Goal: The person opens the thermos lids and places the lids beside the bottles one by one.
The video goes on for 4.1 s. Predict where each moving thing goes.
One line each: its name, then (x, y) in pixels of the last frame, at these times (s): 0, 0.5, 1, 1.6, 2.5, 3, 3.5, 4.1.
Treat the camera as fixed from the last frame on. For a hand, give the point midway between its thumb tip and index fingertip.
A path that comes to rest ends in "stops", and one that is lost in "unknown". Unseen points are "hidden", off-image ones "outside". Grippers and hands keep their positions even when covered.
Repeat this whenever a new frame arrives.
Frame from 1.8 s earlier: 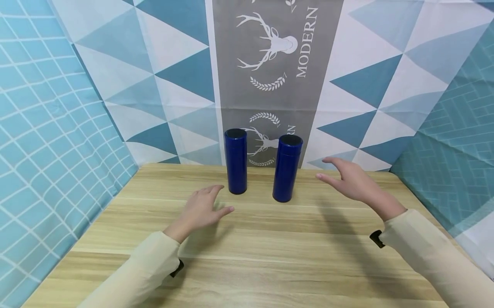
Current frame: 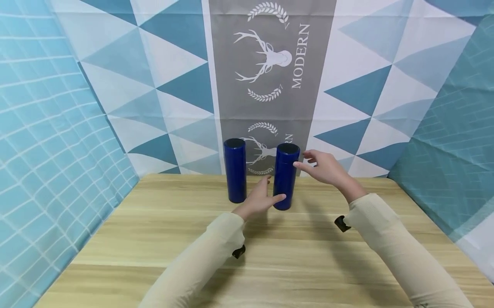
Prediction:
dark blue thermos bottle: (285, 182) (285, 182) (285, 182) (285, 184) (280, 201) (273, 212) (267, 216) (267, 217)
blue thermos lid with black top: (288, 152) (288, 152) (288, 152) (288, 154) (284, 167) (275, 177) (271, 180) (269, 183)
left hand: (273, 185) (280, 182) (283, 180) (283, 182) (280, 199) (273, 210) (268, 214) (268, 210)
right hand: (296, 159) (290, 153) (286, 151) (284, 153) (278, 168) (270, 178) (265, 182) (263, 184)

